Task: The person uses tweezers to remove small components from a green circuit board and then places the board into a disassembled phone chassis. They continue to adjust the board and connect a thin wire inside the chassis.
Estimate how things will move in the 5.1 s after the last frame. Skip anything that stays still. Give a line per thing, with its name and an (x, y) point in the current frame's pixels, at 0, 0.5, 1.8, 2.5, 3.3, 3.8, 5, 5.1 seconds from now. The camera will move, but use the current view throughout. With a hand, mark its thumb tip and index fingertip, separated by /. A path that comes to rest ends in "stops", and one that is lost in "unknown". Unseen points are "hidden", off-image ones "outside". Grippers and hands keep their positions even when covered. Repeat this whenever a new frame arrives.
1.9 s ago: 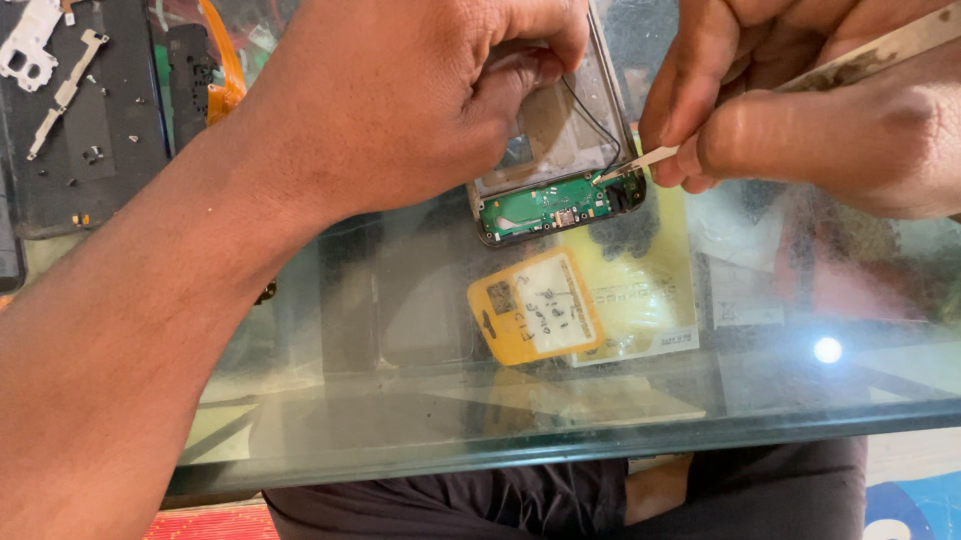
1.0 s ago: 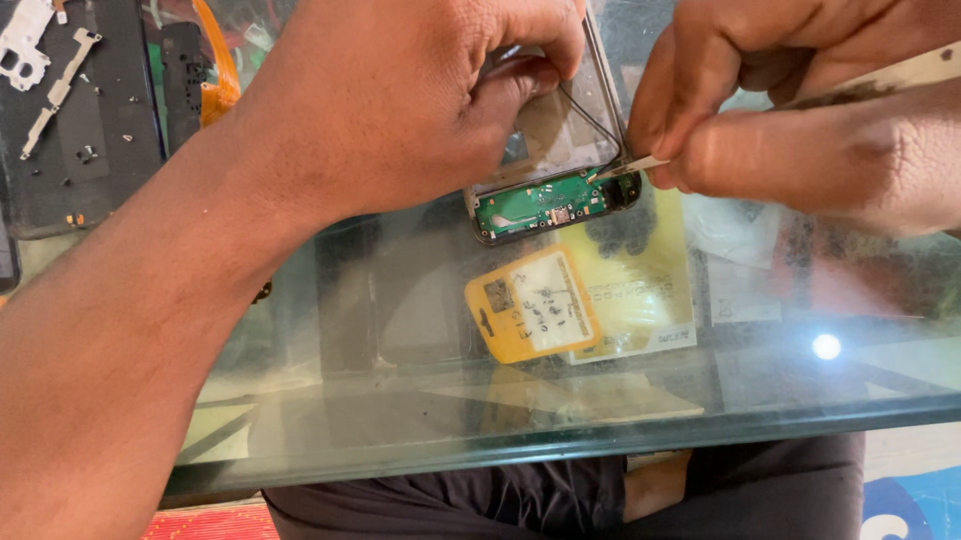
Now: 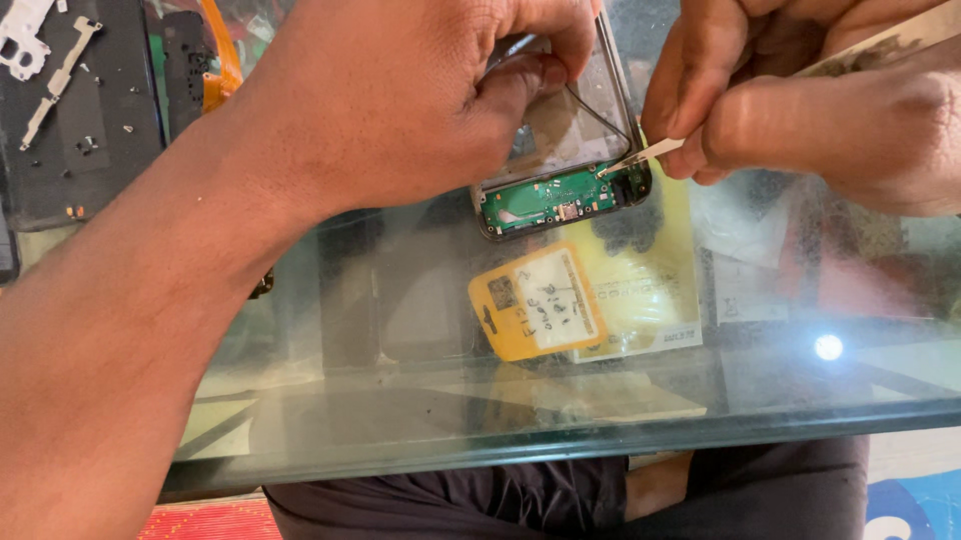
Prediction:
left hand: (527, 81)/(558, 64) (521, 86)/(557, 68) (511, 81)/(539, 74) (517, 80)/(550, 65) (539, 73)/(548, 57) stops

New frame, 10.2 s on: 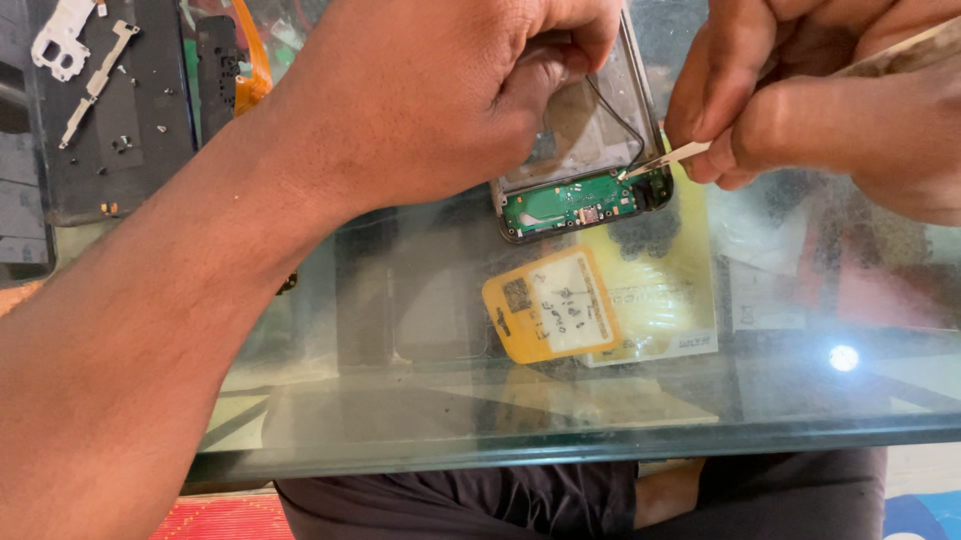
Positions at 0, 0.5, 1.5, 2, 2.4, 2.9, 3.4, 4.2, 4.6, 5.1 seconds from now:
metal tweezers: (889, 58) (887, 61) (887, 63) (887, 64) (890, 71) (895, 82) (741, 68) outside (912, 16) (919, 44)
thin black antenna wire: (601, 99) (600, 101) (598, 101) (597, 102) (598, 102) (598, 103) (597, 103) (611, 57) (612, 53) (633, 108)
phone chassis with green circuit board: (572, 120) (572, 120) (572, 120) (572, 120) (572, 120) (572, 120) (572, 120) (554, 99) (557, 92) (541, 70)
left hand: (552, 74)/(569, 64) (539, 78)/(570, 66) (537, 76)/(565, 66) (531, 79)/(565, 70) (535, 82)/(568, 71) (547, 83)/(562, 71) (546, 71)/(575, 70) (573, 168)/(636, 48) (577, 155)/(649, 26) (652, 124)/(650, 52)
right hand: (715, 139)/(727, 132) (718, 141)/(726, 132) (714, 140)/(725, 133) (710, 143)/(726, 142) (721, 139)/(718, 148) (735, 139)/(730, 150) (791, 65)/(782, 54) outside/(702, 17) (678, 72)/(671, 14) (647, 134)/(684, 65)

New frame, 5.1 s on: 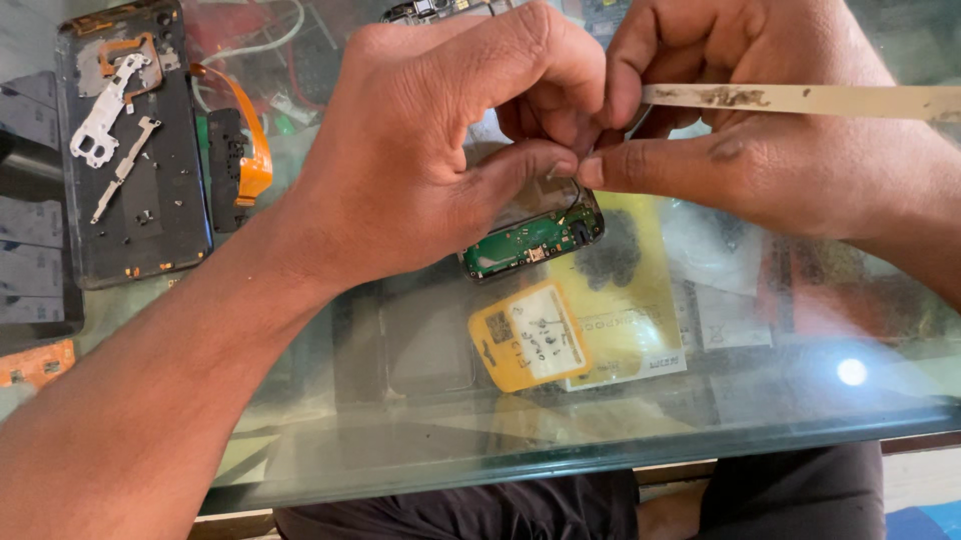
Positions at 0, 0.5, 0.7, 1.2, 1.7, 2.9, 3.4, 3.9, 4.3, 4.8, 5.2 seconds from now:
metal tweezers: (803, 100) (800, 112) (797, 113) (799, 117) (808, 86) hidden hidden hidden hidden (674, 134) (778, 282)
thin black antenna wire: (577, 162) (575, 176) (565, 117) (567, 100) (588, 159) (578, 151) (582, 160) (586, 169) (589, 176) (581, 157) (591, 159)
phone chassis with green circuit board: (493, 138) (490, 137) (490, 142) (495, 156) (498, 157) (520, 176) (523, 185) (525, 194) (527, 203) (519, 189) (519, 189)
left hand: (588, 177)/(573, 124) (594, 162)/(574, 120) (589, 171)/(578, 117) (537, 176)/(569, 96) (560, 165)/(574, 153) (526, 127)/(537, 128) unknown
right hand: (597, 179)/(619, 122) (593, 185)/(625, 135) (596, 184)/(625, 142) (603, 186)/(640, 143) (608, 175)/(652, 128) (627, 111)/(606, 123) unknown

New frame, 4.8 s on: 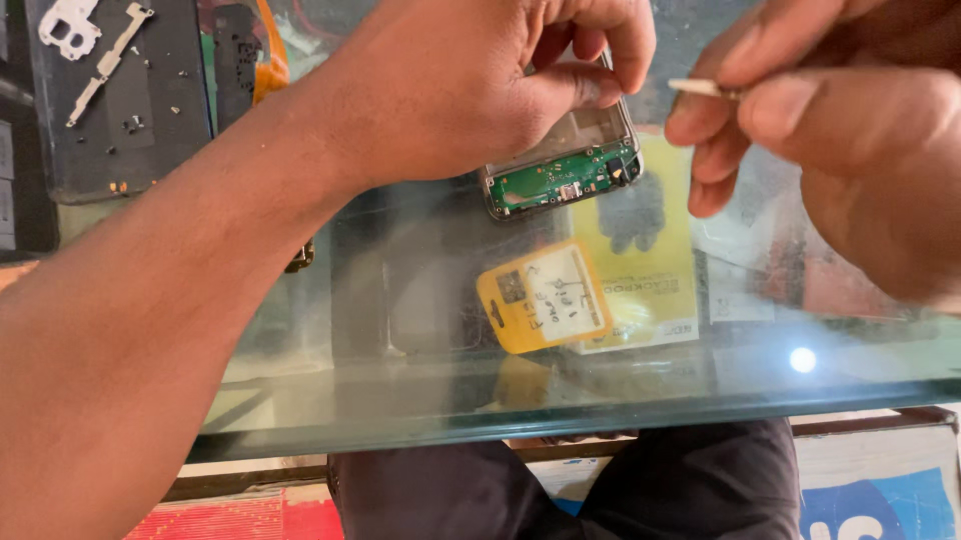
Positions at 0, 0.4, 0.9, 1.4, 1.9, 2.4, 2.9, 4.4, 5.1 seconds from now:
metal tweezers: (721, 91) (815, 253) (669, 277) (800, 331) (806, 289) (833, 188) (826, 209) (841, 204) (838, 210)
phone chassis with green circuit board: (556, 138) (556, 138) (556, 138) (542, 141) (575, 141) (586, 148) (589, 154) (577, 177) (587, 177)
left hand: (609, 99)/(609, 94) (604, 84)/(604, 82) (579, 85)/(600, 87) (581, 69)/(600, 76) (548, 103)/(590, 94) (560, 114)/(563, 109) (560, 113)/(560, 113) (577, 127)/(594, 110) (577, 135)/(618, 105)
right hand: (798, 101)/(774, 81) (725, 218)/(721, 190) (677, 275)/(631, 265) (692, 262)/(639, 231) (712, 238)/(662, 215) (760, 182)/(679, 147) (715, 178)/(665, 147) (691, 178)/(658, 146) (689, 185)/(655, 150)

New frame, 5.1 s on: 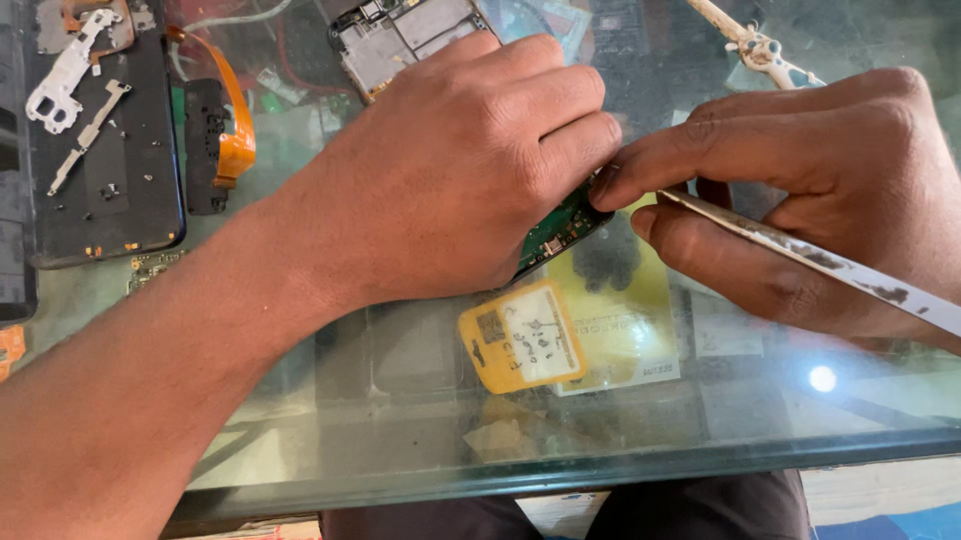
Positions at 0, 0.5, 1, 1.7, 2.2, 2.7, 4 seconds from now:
metal tweezers: (803, 252) (801, 256) (817, 249) (812, 240) (792, 261) (802, 227) (801, 252)
thin black antenna wire: hidden hidden (580, 164) (599, 131) (589, 145) (575, 145) (571, 156)
phone chassis with green circuit board: (556, 222) (553, 220) (550, 209) (525, 191) (532, 186) (515, 177) (519, 189)
left hand: (544, 181)/(581, 153) (558, 180)/(578, 173) (560, 150)/(588, 129) (518, 121)/(587, 122) (539, 131)/(569, 133) (558, 118)/(559, 113) (563, 147)/(550, 130)
right hand: (658, 226)/(622, 193) (656, 220)/(617, 190) (658, 220)/(632, 191) (657, 211)/(629, 183) (667, 228)/(620, 204) (669, 195)/(624, 182) (676, 212)/(626, 194)

